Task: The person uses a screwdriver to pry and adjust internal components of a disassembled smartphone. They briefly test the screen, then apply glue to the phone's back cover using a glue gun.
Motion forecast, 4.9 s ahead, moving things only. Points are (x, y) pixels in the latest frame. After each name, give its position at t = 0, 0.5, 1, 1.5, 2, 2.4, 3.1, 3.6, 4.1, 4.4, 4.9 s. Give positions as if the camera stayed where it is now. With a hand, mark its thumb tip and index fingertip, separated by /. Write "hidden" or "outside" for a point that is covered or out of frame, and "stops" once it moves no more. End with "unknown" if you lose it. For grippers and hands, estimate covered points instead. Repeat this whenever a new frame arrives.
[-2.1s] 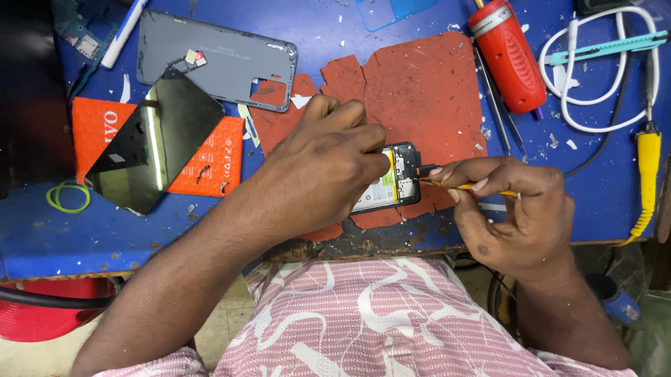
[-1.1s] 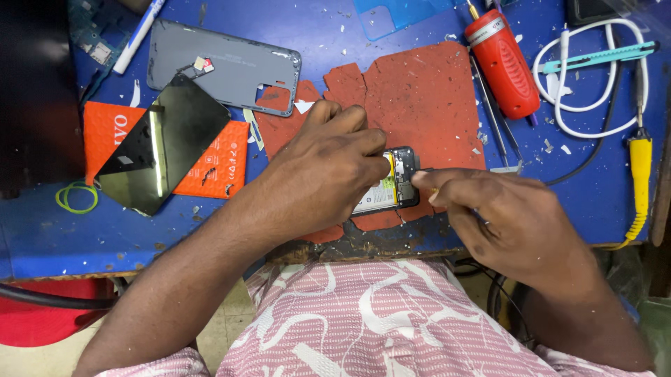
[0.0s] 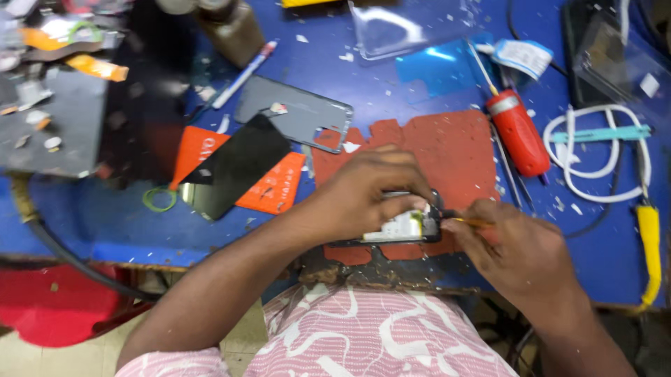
gold precision screwdriver: (474, 222) (475, 225) (470, 213) (450, 222) (455, 219) (470, 217) (444, 228) (437, 222) (461, 209) (446, 217) (483, 216)
left hand: (420, 209)/(425, 202) (420, 207)/(423, 198) (425, 216)/(426, 205) (422, 217)/(421, 208) (423, 218)/(424, 209) (422, 213)/(426, 208) (414, 216)/(413, 210) (411, 216)/(408, 211) (421, 215)/(420, 209) (418, 208)/(416, 207) (426, 203)/(429, 204)
right hand: (450, 231)/(462, 218) (450, 232)/(468, 215) (456, 208)/(489, 181) (427, 213)/(465, 190) (428, 212)/(455, 188) (443, 210)/(461, 189) (420, 212)/(439, 195) (413, 215)/(442, 194) (432, 208)/(463, 185) (425, 210)/(457, 190) (448, 208)/(482, 187)

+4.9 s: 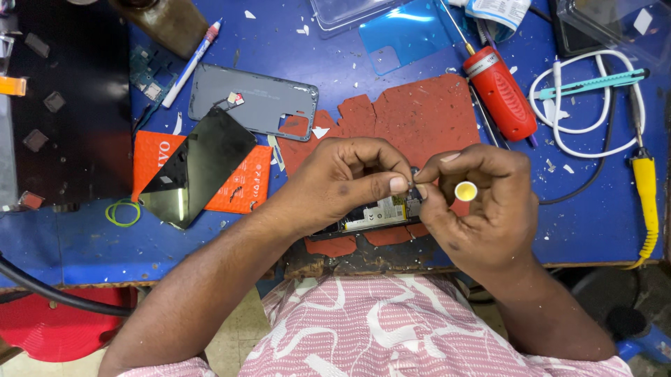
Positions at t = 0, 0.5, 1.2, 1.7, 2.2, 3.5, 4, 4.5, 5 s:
gold precision screwdriver: (463, 191) (444, 196) (445, 182) (509, 204) (497, 212) (480, 194) (475, 228) (460, 232) (442, 225)
opened smartphone: (369, 212) (367, 212) (367, 214) (371, 210) (371, 211) (379, 199) (387, 204) stops
left hand: (403, 183)/(407, 182) (402, 186)/(402, 185) (401, 188)/(401, 188) (403, 184)/(407, 183) (402, 183)/(406, 182) (408, 206)/(405, 189) (380, 219)/(395, 172) stops
right hand: (427, 185)/(460, 159) (414, 186)/(442, 162) (422, 178)/(445, 158) (533, 219)/(536, 202) (495, 230)/(516, 206) (465, 200)/(512, 182) (466, 231)/(494, 225) (451, 238)/(471, 240) (441, 237)/(462, 226)

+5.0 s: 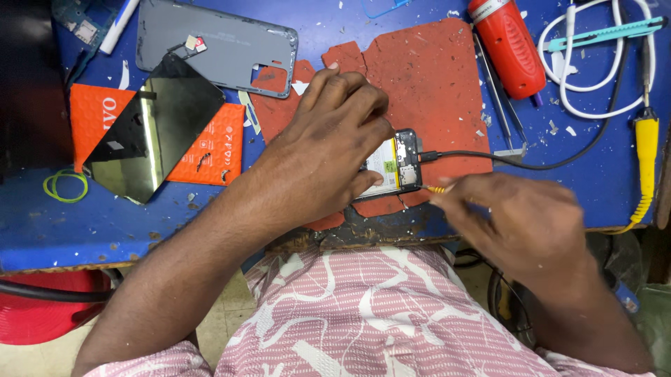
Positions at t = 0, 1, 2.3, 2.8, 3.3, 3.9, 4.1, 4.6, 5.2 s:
gold precision screwdriver: (440, 190) (434, 190) (471, 118) (471, 120) (470, 124) (462, 126) (459, 121) stops
opened smartphone: (377, 168) (379, 165) (347, 186) stops
black phone screen panel: (154, 128) (154, 128) (154, 123) (154, 159) (121, 191) stops
orange Volvo packet: (103, 117) (103, 117) (210, 153) (214, 184) (126, 125) stops
black SIM tray: (188, 47) (188, 47) (188, 47) (188, 47) hidden hidden hidden (375, 143) (379, 136)
left hand: (374, 186)/(386, 134) (373, 183)/(384, 135) (186, 161)/(139, 95) (172, 147)/(166, 105) (204, 58)/(186, 48) (242, 62)/(229, 49) (339, 125)/(324, 117) (365, 143)/(367, 136) (368, 143)/(366, 140)
right hand: (438, 203)/(462, 190) (431, 205)/(448, 189) (470, 120)/(477, 115) (463, 125)/(476, 116) (461, 127)/(475, 115) (441, 133)/(453, 119) (400, 158)/(405, 131) (382, 153)/(401, 114) (383, 154)/(398, 122)

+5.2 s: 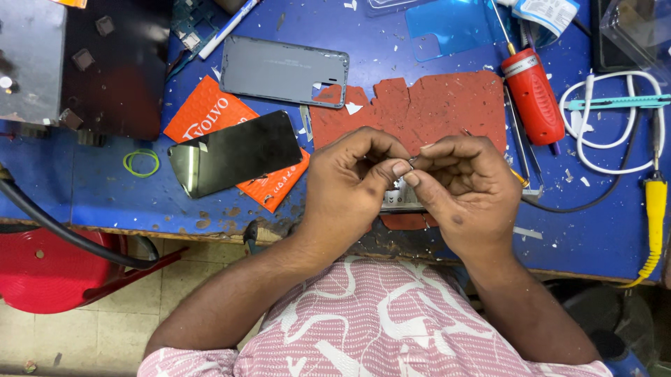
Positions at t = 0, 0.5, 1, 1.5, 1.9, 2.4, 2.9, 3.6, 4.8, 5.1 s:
black SIM tray: (411, 161) (419, 169) (421, 156) (416, 153) (408, 159) (404, 170) (401, 166) (401, 166) (403, 173) (402, 167)
left hand: (404, 163)/(403, 160) (383, 159)/(376, 158) (376, 163)/(382, 139) (377, 161)/(380, 153) (375, 149)/(368, 131) (402, 178)/(400, 127) (396, 183)/(403, 129) (399, 173)/(395, 163) (396, 170)/(393, 170) (394, 170)/(397, 165)
right hand: (415, 175)/(433, 149) (440, 161)/(439, 143) (443, 156)/(448, 145) (437, 154)/(442, 142) (429, 157)/(431, 142) (420, 173)/(412, 159) (417, 181)/(401, 166) (416, 174)/(416, 156) (411, 185)/(409, 167) (411, 174)/(412, 161)

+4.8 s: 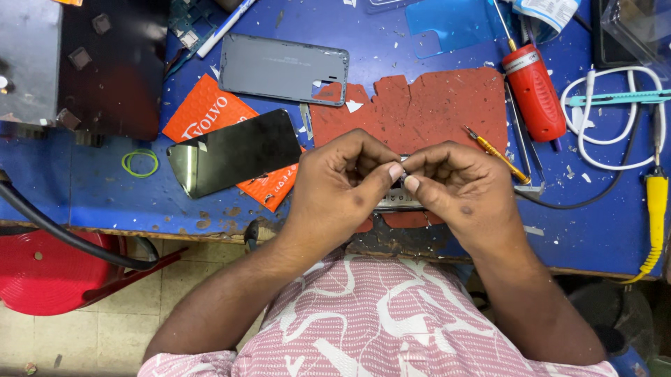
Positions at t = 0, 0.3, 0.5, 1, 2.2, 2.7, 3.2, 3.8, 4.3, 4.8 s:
opened smartphone: (395, 198) (395, 198) (395, 198) (391, 184) (399, 201) (396, 210) (400, 187) (445, 158) (446, 157) (437, 151)
black SIM tray: (404, 170) (403, 164) (407, 167) (471, 170) (516, 182) (513, 178) (522, 197) (442, 231) (441, 224) hidden
black charging cable: (566, 206) (566, 206) (566, 206) (566, 206) (566, 206) (566, 206) (522, 188) (526, 78) (519, 75) (499, 67)
left hand: (396, 167)/(393, 167) (394, 167)/(397, 162) (380, 183)/(403, 159) (381, 232)/(374, 166) (376, 234)/(384, 185) (367, 233)/(384, 194) (372, 208)/(371, 187) (438, 188)/(435, 159) (438, 187)/(433, 158) (438, 187)/(428, 157)
right hand: (412, 182)/(409, 164) (411, 171)/(413, 158) (417, 169)/(421, 158) (477, 172)/(490, 165) (523, 185)/(537, 180) (520, 181)/(532, 178) (529, 201)/(539, 198) (455, 232)/(457, 224) (454, 228)/(454, 220) (443, 219)/(454, 199)

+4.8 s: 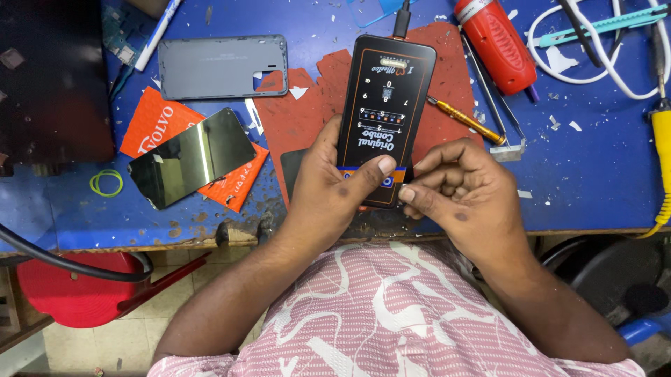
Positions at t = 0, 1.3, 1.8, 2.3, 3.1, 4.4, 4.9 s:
opened smartphone: (384, 121) (401, 141) (388, 193) (373, 173) (354, 157) (359, 159) (359, 159)
grey phone back cover: (222, 67) (222, 67) (222, 67) (222, 67) (237, 59) (284, 24) (304, 61)
red electric glue tool: (496, 44) (496, 44) (496, 44) (496, 44) (496, 44) outside (432, 46)
black charging cable: (404, 16) (435, 24) (596, 149) (545, 160) (465, 173) stops
left hand: (391, 160)/(381, 129) (396, 179)/(397, 141) (357, 212)/(370, 189) (327, 172)/(327, 133) (220, 93)/(222, 45) outside outside
right hand: (412, 192)/(422, 169) (427, 206)/(445, 197) (424, 208)/(431, 161) (408, 184)/(412, 162) (384, 161)/(373, 154) outside (404, 62)/(432, 4)

